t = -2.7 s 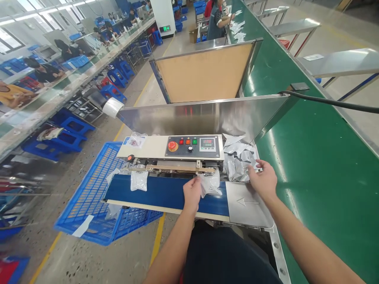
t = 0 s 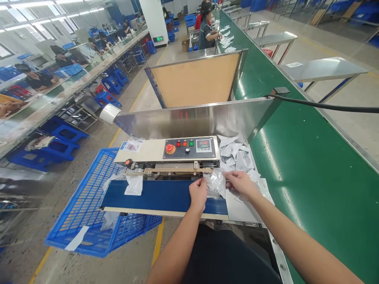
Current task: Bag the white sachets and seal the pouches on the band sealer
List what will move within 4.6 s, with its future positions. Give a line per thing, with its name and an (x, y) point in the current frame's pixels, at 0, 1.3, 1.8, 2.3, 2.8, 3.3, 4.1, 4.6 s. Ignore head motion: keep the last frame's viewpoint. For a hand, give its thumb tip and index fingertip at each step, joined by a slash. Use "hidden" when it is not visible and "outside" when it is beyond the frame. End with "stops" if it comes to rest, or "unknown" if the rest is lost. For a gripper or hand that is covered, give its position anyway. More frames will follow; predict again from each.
white pouch: (214, 183) (141, 186) (117, 185) (129, 180) (229, 193) (211, 188) (165, 186) (165, 186)
white pouch: hidden (199, 197) (116, 190) (116, 190) (116, 190) (116, 190) hidden hidden
white pouch: hidden hidden hidden hidden hidden hidden (236, 145) (229, 192)
left hand: (207, 175)/(208, 180) (209, 176)/(210, 183) (139, 189)/(126, 186) (133, 188)/(136, 182) (223, 184)/(224, 194) (205, 179)/(208, 188) (197, 192)/(197, 188) (219, 183)/(219, 197)
right hand: (225, 170)/(228, 175) (220, 177)/(226, 175) (237, 152)/(238, 149) unknown

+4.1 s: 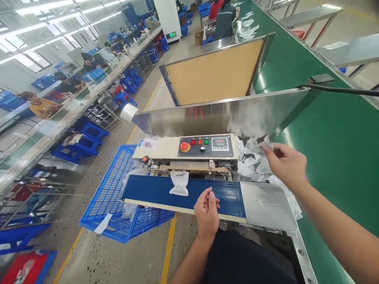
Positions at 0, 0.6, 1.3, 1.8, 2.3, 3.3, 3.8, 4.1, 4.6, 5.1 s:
white pouch: (259, 144) (249, 195) (200, 184) (200, 184) (200, 184) hidden hidden hidden hidden hidden
white pouch: hidden hidden (254, 147) (257, 203) (230, 185) (170, 181) (170, 181) (170, 181) hidden hidden
white pouch: hidden hidden hidden hidden hidden (250, 196) (212, 184) stops
white pouch: hidden hidden hidden hidden hidden hidden (243, 168) (244, 174) (257, 194) (239, 191)
left hand: (213, 192)/(212, 187) (236, 184)/(236, 198) (196, 193)/(201, 191) (246, 193)/(253, 200) (221, 174)/(222, 180) (238, 183)/(239, 194) (192, 179)/(193, 178) (209, 186)/(211, 183) (233, 177)/(234, 191) (235, 180)/(231, 190)
right hand: (263, 149)/(262, 150) (255, 185)/(259, 196) (258, 151)/(258, 154) (270, 193)/(262, 196) (241, 173)/(244, 180) (258, 187)/(261, 194) (241, 169)/(242, 163) (254, 167)/(254, 169) (264, 181)/(267, 183) (247, 181)/(255, 191)

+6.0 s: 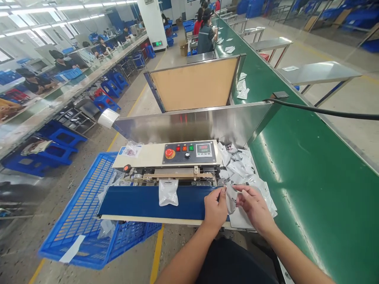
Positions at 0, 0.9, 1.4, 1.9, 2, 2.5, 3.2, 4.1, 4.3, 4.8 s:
white pouch: (231, 197) (203, 192) (146, 190) (146, 190) (146, 190) (146, 190) hidden hidden hidden hidden
white pouch: hidden (223, 155) (236, 156) (235, 195) (227, 194) (108, 187) (108, 187) (108, 187) (108, 187) hidden
white pouch: hidden hidden hidden hidden hidden (223, 151) (235, 197) (183, 191) stops
white pouch: hidden hidden hidden hidden hidden hidden hidden (222, 148) (232, 154) (249, 196)
left hand: (226, 189)/(232, 192) (190, 184)/(192, 187) (204, 193)/(205, 190) (224, 187)/(222, 199) (219, 183)/(216, 194) (176, 196)/(178, 194) (228, 191)/(233, 198) (180, 200)/(183, 197) (207, 198)/(208, 192) (234, 193)/(238, 200)
right hand: (239, 191)/(236, 192) (227, 157)/(228, 157) (240, 158)/(239, 160) (237, 188)/(239, 195) (232, 185)/(236, 192) (218, 152)/(220, 154) (239, 193)/(238, 195) (219, 146)/(221, 147) (237, 158)/(242, 162) (249, 197)/(246, 197)

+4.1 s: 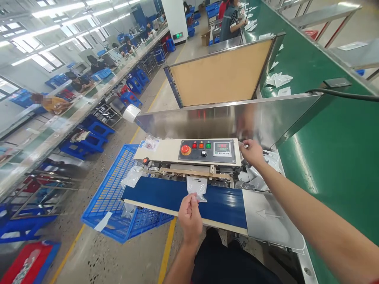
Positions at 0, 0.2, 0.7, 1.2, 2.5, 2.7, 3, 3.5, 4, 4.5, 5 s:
white pouch: (244, 147) (260, 157) (278, 208) (232, 194) (153, 185) (153, 185) (153, 185) hidden hidden hidden hidden
white pouch: hidden hidden hidden hidden (245, 196) (230, 191) (208, 188) (208, 188) (208, 188) (208, 188) hidden
white pouch: hidden hidden hidden hidden hidden hidden hidden (328, 189) (261, 209) (224, 190) (192, 186)
left hand: (194, 196)/(197, 194) (223, 199)/(223, 192) (255, 198)/(258, 206) (224, 182)/(222, 185) (238, 185)/(238, 191) (223, 180)/(222, 184) (193, 187)/(191, 184) (238, 200)/(239, 196) (248, 198)/(252, 206) (211, 182)/(211, 182) (208, 193)/(208, 188)
right hand: (240, 144)/(242, 145) (262, 160)/(268, 164) (274, 205)/(270, 204) (243, 176)/(247, 181) (253, 186)/(259, 196) (243, 178)/(244, 185) (300, 191)/(302, 194) (319, 196)/(321, 199) (265, 202)/(265, 205) (258, 177)/(256, 181) (282, 207)/(283, 208)

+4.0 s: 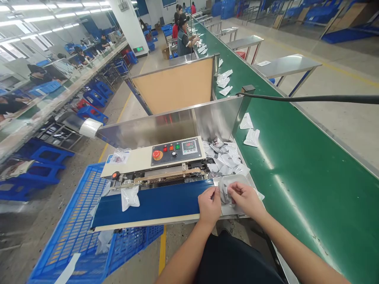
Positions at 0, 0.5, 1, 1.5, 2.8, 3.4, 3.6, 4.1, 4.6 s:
white pouch: (226, 191) (198, 185) (168, 189) (168, 189) hidden hidden hidden hidden hidden
white pouch: (259, 196) (256, 193) (251, 190) (245, 185) (136, 193) stops
white pouch: hidden hidden hidden hidden (250, 177) (225, 185) (218, 188) (186, 188) (186, 188)
white pouch: hidden hidden hidden hidden hidden hidden hidden (228, 160) (219, 178)
left hand: (216, 185)/(221, 191) (187, 181)/(187, 182) (184, 191)/(184, 187) (234, 190)/(236, 184) (168, 193)/(169, 190) (217, 181)/(222, 183) (209, 178)/(212, 191) (174, 190)/(175, 188) (221, 182)/(224, 180)
right hand: (228, 184)/(230, 187) (221, 166)/(222, 170) (245, 186)/(247, 187) (249, 186)/(246, 182) (245, 168)/(250, 173) (228, 177)/(229, 177) (221, 175)/(229, 173) (230, 157)/(233, 158) (227, 180)/(230, 183)

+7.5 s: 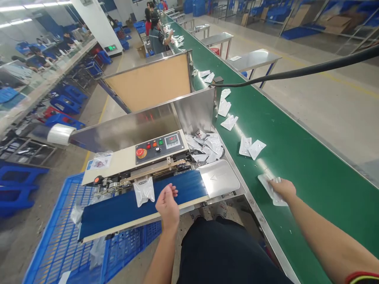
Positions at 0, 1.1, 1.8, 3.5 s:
white pouch: (269, 185) (193, 177) (154, 189) hidden
white pouch: (277, 196) (206, 181) (187, 179) (129, 195)
white pouch: (256, 149) (256, 149) (256, 149) (266, 177)
left hand: (169, 187)/(172, 185) (190, 167)/(193, 174) (189, 175)/(196, 178) (177, 188)/(178, 186)
right hand: (267, 175)/(271, 180) (198, 167)/(204, 168) (200, 168)/(199, 167) (268, 172)/(272, 178)

